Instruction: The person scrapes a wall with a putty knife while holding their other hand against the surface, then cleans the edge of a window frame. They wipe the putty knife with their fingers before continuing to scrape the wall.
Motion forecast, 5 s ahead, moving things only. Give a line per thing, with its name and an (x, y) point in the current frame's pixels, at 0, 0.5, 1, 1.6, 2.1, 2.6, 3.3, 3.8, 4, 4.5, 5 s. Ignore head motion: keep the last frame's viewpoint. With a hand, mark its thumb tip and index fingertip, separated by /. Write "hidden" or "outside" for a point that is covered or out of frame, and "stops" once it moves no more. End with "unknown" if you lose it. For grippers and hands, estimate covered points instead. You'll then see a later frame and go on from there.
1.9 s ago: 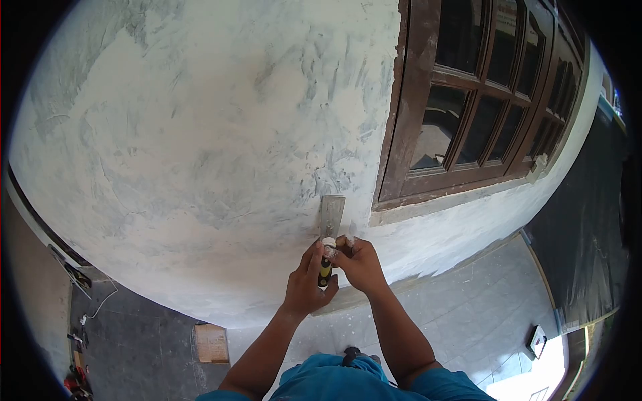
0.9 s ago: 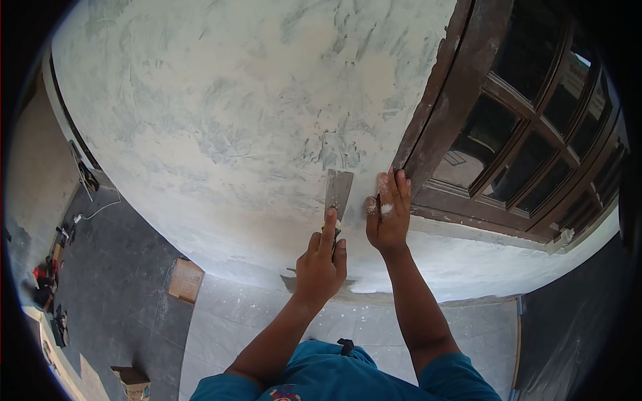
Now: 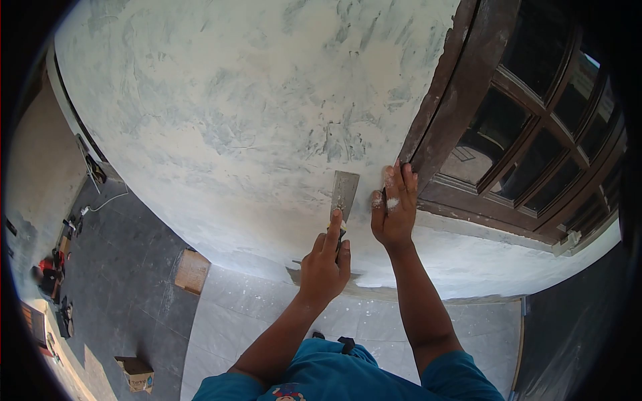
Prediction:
putty knife with black and yellow handle: (340, 215) (342, 207) (336, 214) (337, 205) (333, 215) (333, 200) (330, 206) (321, 214) (331, 197) (337, 201) (329, 219)
left hand: (344, 243)/(334, 210) (347, 237)/(337, 204) (339, 244)/(330, 211) (340, 234)/(332, 200) (337, 241)/(328, 208) (336, 232)/(328, 198) (333, 234)/(323, 200) (326, 239)/(318, 207) (332, 232)/(323, 195) (338, 236)/(328, 201) (333, 245)/(324, 213)

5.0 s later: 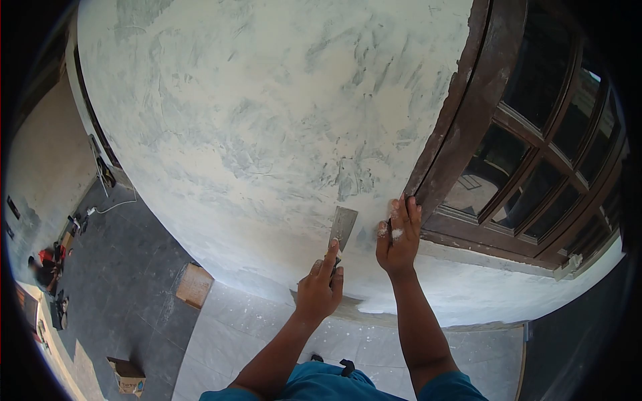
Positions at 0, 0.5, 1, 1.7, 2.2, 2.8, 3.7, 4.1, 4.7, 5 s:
putty knife with black and yellow handle: (337, 246) (337, 246) (340, 230) (335, 242) (340, 233) (340, 245) (348, 239) (347, 243) (347, 240) (351, 237)
left hand: (339, 270)/(332, 240) (342, 265)/(334, 237) (341, 260)/(334, 229) (339, 265)/(331, 234) (341, 262)/(335, 231) (342, 271)/(335, 242) (348, 267)/(342, 237) (349, 270)/(342, 240) (349, 265)/(342, 237) (354, 264)/(347, 234)

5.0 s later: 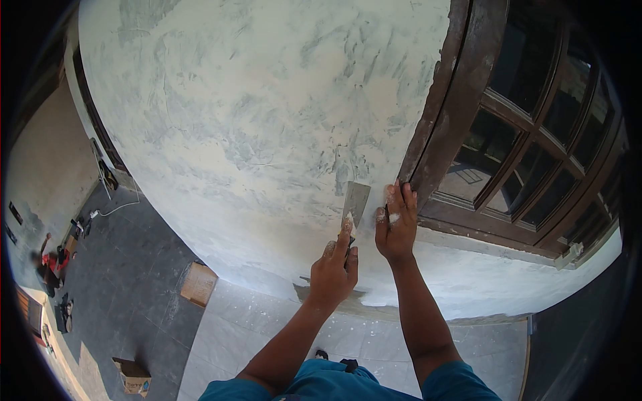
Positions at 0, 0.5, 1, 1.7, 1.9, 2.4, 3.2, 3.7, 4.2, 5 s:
putty knife with black and yellow handle: (350, 224) (348, 227) (355, 219) (368, 203) (362, 216) (371, 211) (370, 214) (367, 216) (365, 222) (361, 215)
left hand: (353, 250)/(346, 220) (353, 252)/(347, 222) (359, 246)/(353, 213) (368, 236)/(362, 203) (363, 246)/(357, 213) (368, 242)/(366, 207) (342, 166)/(356, 132) (340, 170)/(359, 140) (339, 170)/(359, 141) (337, 168)/(356, 134)
right hand: (383, 210)/(386, 187) (384, 211)/(387, 187) (383, 211)/(389, 187) (382, 211)/(393, 186) (384, 211)/(394, 185) (375, 235)/(367, 228) (364, 227)/(355, 230) (364, 226)/(352, 232) (363, 227)/(352, 234) (357, 224)/(347, 231)

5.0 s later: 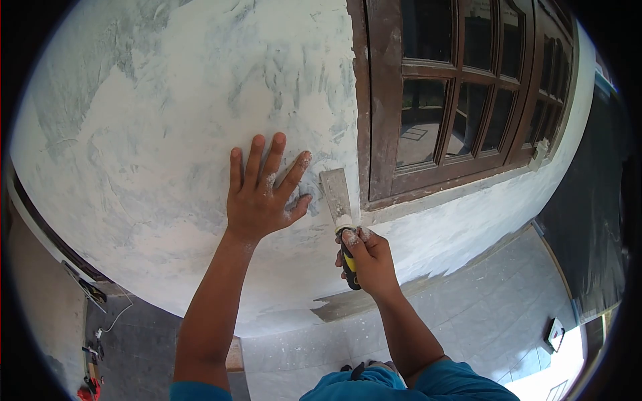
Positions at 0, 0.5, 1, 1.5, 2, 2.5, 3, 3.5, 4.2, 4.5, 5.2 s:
putty knife with black and yellow handle: (343, 223) (341, 216) (337, 226) (337, 230) (341, 220) (344, 219) (347, 228) (353, 236) (350, 217) (344, 239) (345, 241)
right hand: (344, 232)/(338, 242) (344, 228)/(337, 240) (338, 232)/(333, 244) (340, 237)/(333, 247) (342, 230)/(335, 241) (347, 231)/(337, 241) (350, 238)/(343, 247) (354, 244)/(348, 252) (350, 229)/(341, 241) (347, 243)/(337, 253) (347, 248)/(341, 257)

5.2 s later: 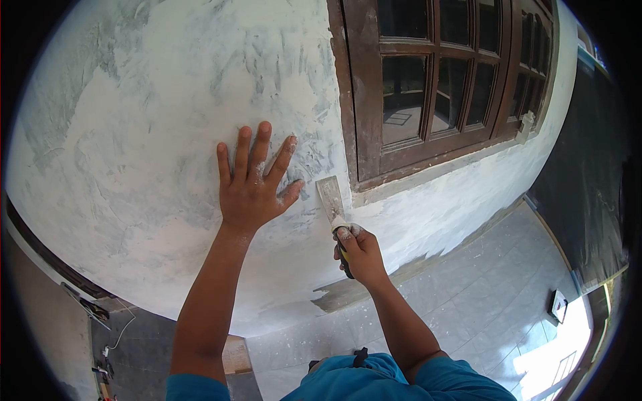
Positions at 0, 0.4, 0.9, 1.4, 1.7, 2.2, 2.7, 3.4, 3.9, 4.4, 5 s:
putty knife with black and yellow handle: (338, 223) (336, 197) (331, 210) (326, 227) (321, 218) (319, 228) (316, 219) (316, 215) (321, 207) (329, 227) (337, 229)
left hand: (297, 180)/(293, 141) (295, 182)/(291, 140) (293, 193)/(284, 152) (293, 192)/(272, 152) stops
right hand: (340, 229)/(336, 240) (339, 209)/(335, 222) (333, 222)/(329, 232) (328, 232)/(323, 242) (322, 228)/(318, 238) (319, 232)/(313, 240) (317, 226)/(312, 237) (317, 220)/(312, 230) (323, 220)/(317, 230) (331, 231)/(326, 242) (338, 234)/(334, 244)

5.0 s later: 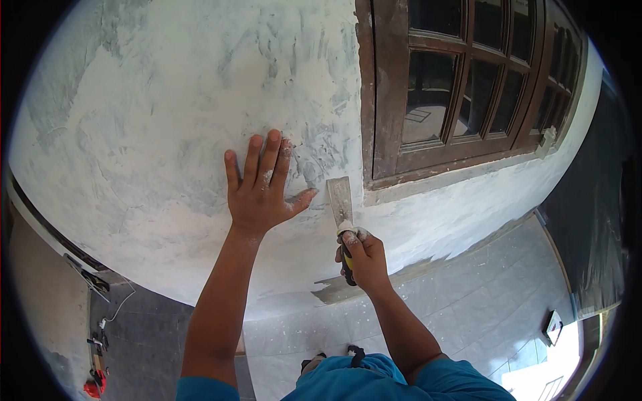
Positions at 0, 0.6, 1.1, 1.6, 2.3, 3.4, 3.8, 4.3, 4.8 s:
putty knife with black and yellow handle: (345, 228) (347, 226) (346, 221) (344, 213) (345, 215) (348, 224) (349, 227) (347, 210) (347, 211)
right hand: (346, 234)/(340, 243) (347, 229)/(341, 238) (348, 230)/(341, 239) (347, 225)/(340, 235) (346, 221)/(340, 224) (348, 228)/(343, 236) (349, 232)/(346, 240) (347, 220)/(344, 229) (349, 222)/(344, 230)

